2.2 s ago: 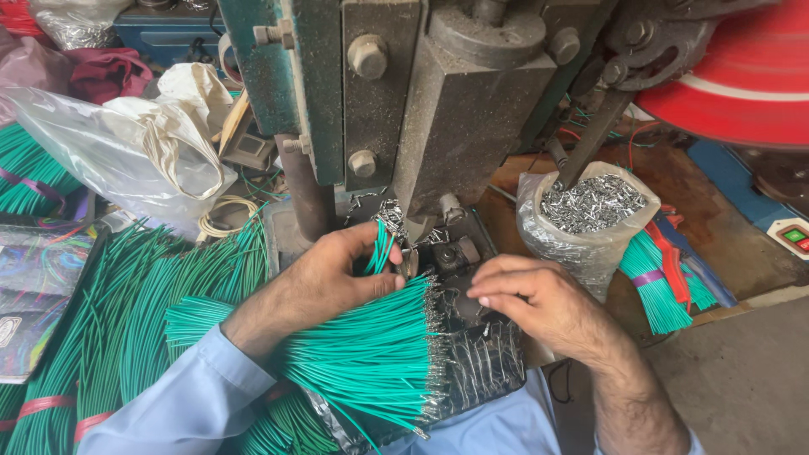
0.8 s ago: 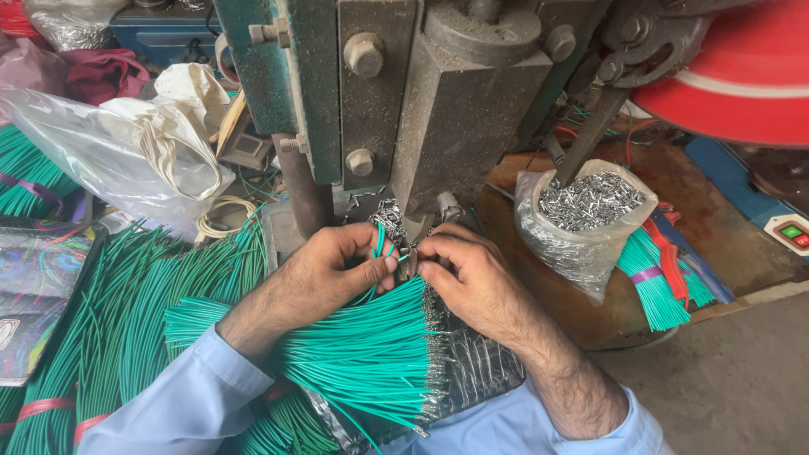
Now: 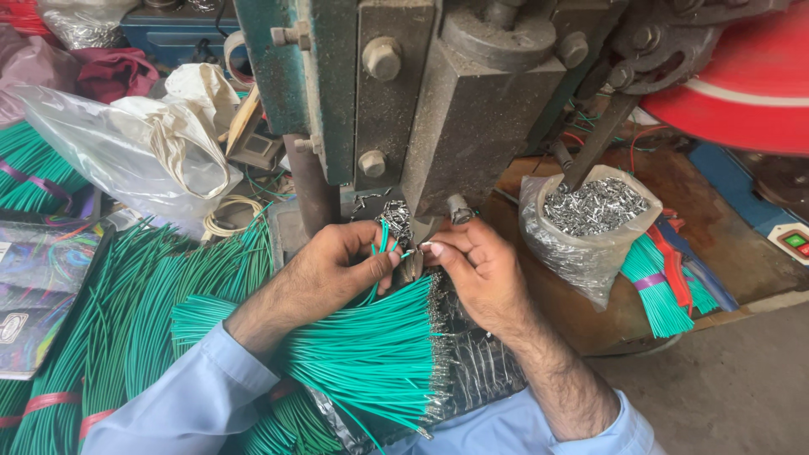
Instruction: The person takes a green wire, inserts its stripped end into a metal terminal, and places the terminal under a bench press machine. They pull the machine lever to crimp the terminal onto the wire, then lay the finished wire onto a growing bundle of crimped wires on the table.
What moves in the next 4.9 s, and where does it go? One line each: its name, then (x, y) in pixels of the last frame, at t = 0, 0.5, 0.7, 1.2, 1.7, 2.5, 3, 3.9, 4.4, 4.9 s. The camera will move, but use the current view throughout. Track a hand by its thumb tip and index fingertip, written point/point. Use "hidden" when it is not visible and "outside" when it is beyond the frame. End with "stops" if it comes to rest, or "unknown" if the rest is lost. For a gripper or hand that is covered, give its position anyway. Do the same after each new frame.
small metal terminal: hidden hidden hidden (489, 332) (424, 250) (413, 249) hidden hidden hidden hidden
small metal terminal: hidden hidden hidden hidden hidden hidden hidden (483, 298) (480, 279) (417, 249)
left hand: (398, 259)/(399, 270) (400, 256)/(399, 266) (397, 255)/(392, 269) (407, 282)/(402, 263) (396, 259)/(396, 265) (394, 253)/(396, 261) (396, 261)/(403, 273) (398, 267)/(399, 268) (398, 258)/(388, 271) (397, 255)/(391, 268)
right hand: (439, 248)/(435, 239) (428, 253)/(423, 246) (430, 256)/(427, 251) (486, 329)/(478, 318) (452, 255)/(446, 244) (444, 260)/(436, 248) (579, 224)/(578, 214) (497, 298)/(491, 288) (476, 281)/(472, 275) (428, 251)/(421, 243)

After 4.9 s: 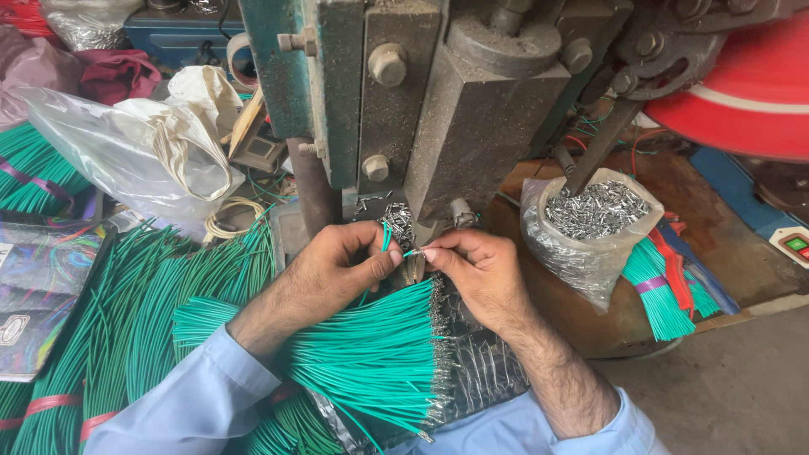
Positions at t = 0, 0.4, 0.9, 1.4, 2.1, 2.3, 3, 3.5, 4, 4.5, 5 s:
small bunch of green wires: (386, 244) (385, 244) (388, 238) (395, 242) (397, 254) (404, 268) (408, 311) (394, 253) (393, 247) (404, 255) (405, 256)
small metal terminal: hidden hidden hidden (419, 252) (430, 272) hidden hidden hidden hidden hidden hidden
small metal terminal: hidden hidden hidden hidden hidden hidden (550, 268) (477, 290) (457, 259) (419, 254) (420, 254)
left hand: (400, 258)/(393, 271) (399, 255)/(386, 272) (396, 252)/(396, 259) (397, 255)/(400, 260) (404, 269)/(401, 274) (398, 291)/(397, 280) (399, 330)/(408, 318) (398, 266)/(406, 265) (389, 251)/(406, 247) (396, 255)/(399, 261) (398, 258)/(398, 265)
right hand: (430, 254)/(423, 246) (440, 259)/(433, 254) (475, 292)/(472, 289) (434, 255)/(429, 246) (458, 272)/(448, 261) (518, 251)/(512, 240) (547, 248)/(543, 242) (485, 299)/(478, 290) (470, 258)/(462, 251) (430, 257)/(425, 251) (430, 256)/(428, 251)

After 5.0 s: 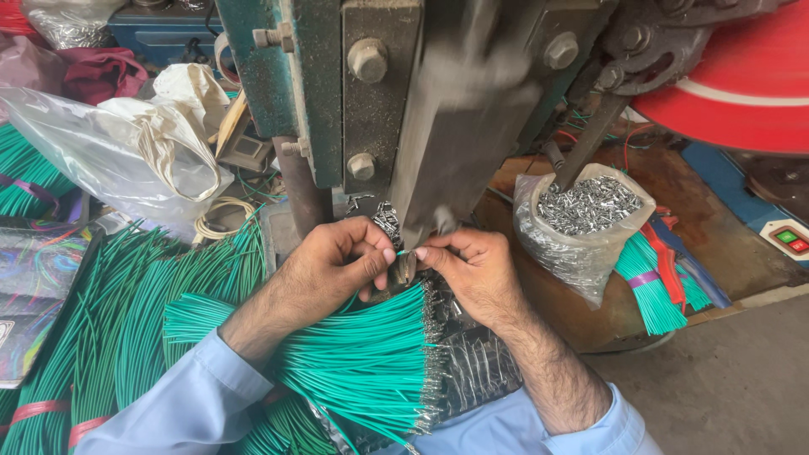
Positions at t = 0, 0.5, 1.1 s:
left hand: (389, 256)/(390, 264) (390, 292)/(390, 284) (256, 360)/(286, 302)
right hand: (422, 254)/(420, 248) (463, 306)/(465, 302) (494, 291)/(486, 284)

